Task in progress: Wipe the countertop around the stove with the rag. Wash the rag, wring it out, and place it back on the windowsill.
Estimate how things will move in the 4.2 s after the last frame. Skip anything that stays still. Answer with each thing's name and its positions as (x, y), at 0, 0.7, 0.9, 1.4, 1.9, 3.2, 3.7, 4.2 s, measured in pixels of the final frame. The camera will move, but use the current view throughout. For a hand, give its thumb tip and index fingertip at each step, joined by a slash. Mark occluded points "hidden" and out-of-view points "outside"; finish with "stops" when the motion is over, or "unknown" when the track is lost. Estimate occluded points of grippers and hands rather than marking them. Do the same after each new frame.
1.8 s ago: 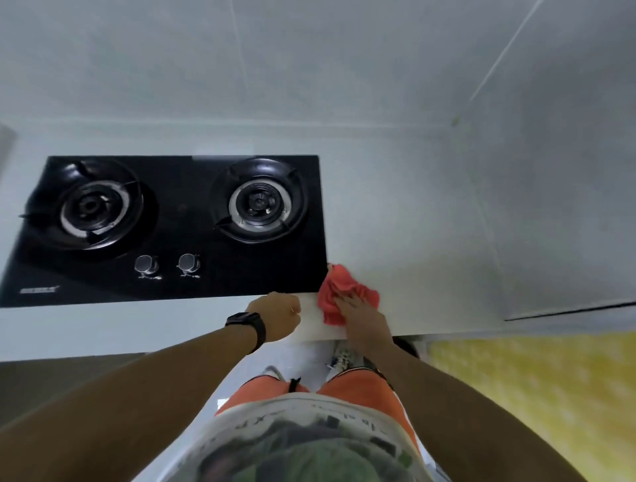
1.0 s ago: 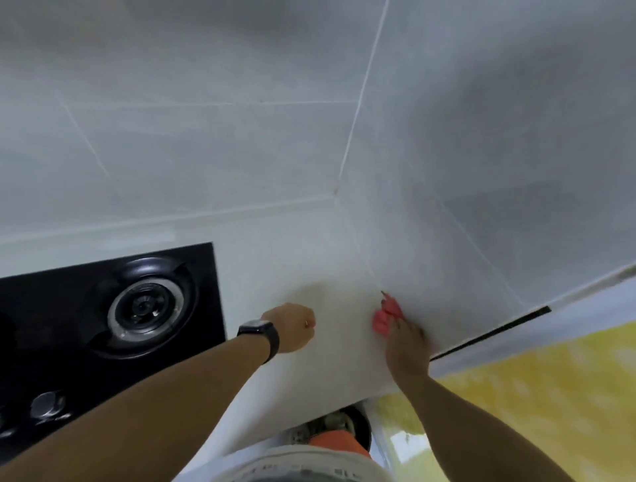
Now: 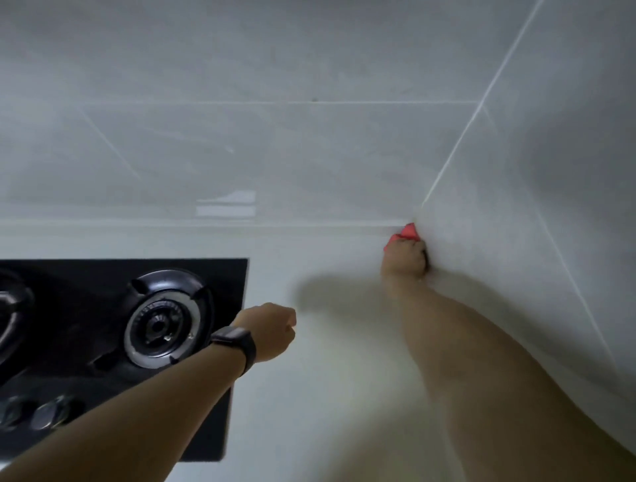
red cleaning rag: (404, 235) (284, 245) (180, 270) outside outside hidden hidden hidden
left hand: (287, 323)/(294, 321) (198, 335)/(209, 331) (83, 376)/(103, 364) outside outside unknown
right hand: (390, 263)/(389, 270) (299, 252)/(288, 248) (186, 259)/(175, 262) outside outside unknown

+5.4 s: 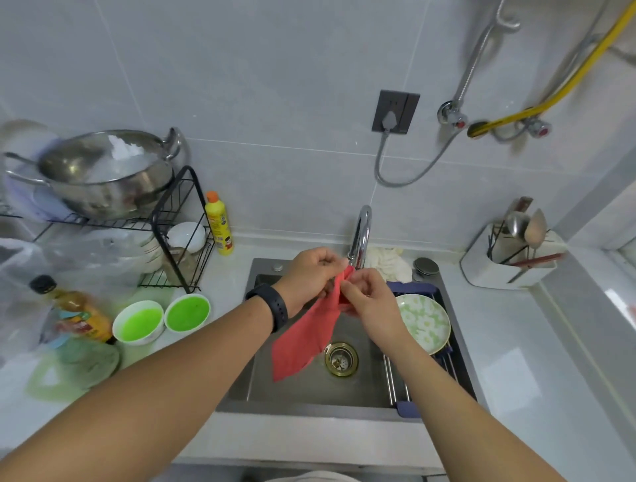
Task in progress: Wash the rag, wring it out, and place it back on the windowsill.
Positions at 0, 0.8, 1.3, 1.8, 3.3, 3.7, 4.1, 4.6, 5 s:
red cleaning rag: (310, 332) (392, 293) (432, 299) (405, 274) (370, 274) (367, 296) (359, 276) (333, 283) (292, 296)
left hand: (347, 262)/(343, 269) (349, 302)/(341, 287) (422, 316)/(415, 274) (385, 271)/(388, 266) (399, 295)/(392, 296) (378, 305)/(377, 303) (358, 286)/(362, 273) (348, 295)/(342, 298) (324, 302)/(313, 298)
right hand: (339, 281)/(345, 287) (415, 217)/(403, 216) (398, 191)/(386, 189) (440, 243)/(433, 242) (370, 299)/(371, 245) (379, 282)/(374, 273) (362, 313)/(365, 306) (338, 308)/(341, 256) (302, 299)/(289, 265)

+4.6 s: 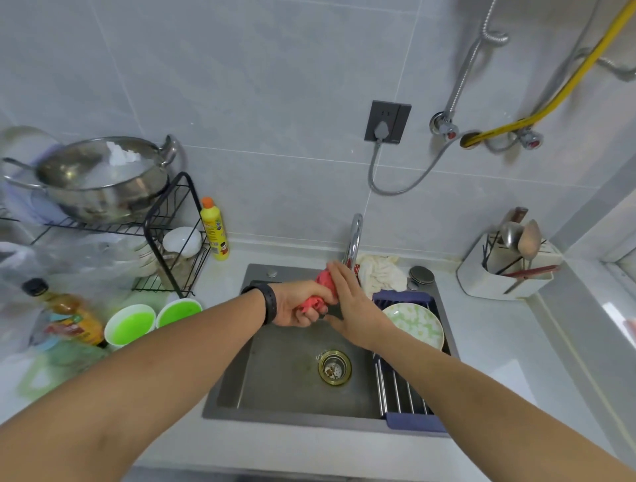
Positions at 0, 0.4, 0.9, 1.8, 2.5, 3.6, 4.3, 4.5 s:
red cleaning rag: (320, 291) (278, 304) (296, 304) (324, 304) (314, 297) (367, 261) (337, 318) (336, 319)
left hand: (334, 304)/(329, 307) (309, 311)/(298, 307) (315, 315)/(311, 310) (316, 287)/(313, 291) (315, 245)/(309, 258) (334, 278)/(337, 275) (356, 263)/(366, 266) (348, 275)/(358, 275)
right hand: (325, 316)/(329, 265) (289, 307)/(276, 273) (320, 310)/(320, 312) (326, 326)/(340, 299) (322, 273)/(326, 281) (416, 183)/(408, 162) (371, 258)/(365, 249) (368, 266)/(361, 256)

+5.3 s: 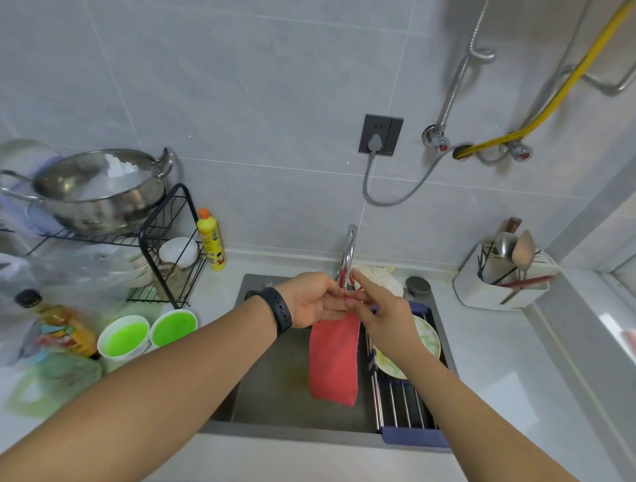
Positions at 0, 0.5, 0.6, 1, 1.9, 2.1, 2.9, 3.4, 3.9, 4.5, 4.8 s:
red cleaning rag: (335, 354) (370, 316) (377, 310) (394, 306) (390, 268) (388, 290) (369, 327) (368, 285) (374, 270) (381, 280) (408, 308)
left hand: (338, 297)/(349, 295) (333, 275)/(330, 275) (336, 264)/(335, 263) (354, 264)/(367, 260) (371, 278)/(371, 264) (378, 258)/(376, 245) (349, 312)/(350, 304) (341, 267)/(339, 260) (341, 230)/(337, 231) (351, 248)/(347, 236) (384, 263)/(375, 266)
right hand: (350, 300)/(352, 266) (402, 259)/(396, 231) (416, 255)/(412, 227) (431, 242)/(424, 215) (434, 191)/(447, 160) (438, 214)/(390, 236) (385, 290)/(380, 297) (395, 289)/(393, 268) (411, 244)/(412, 240) (417, 253)/(426, 246) (457, 278)/(459, 278)

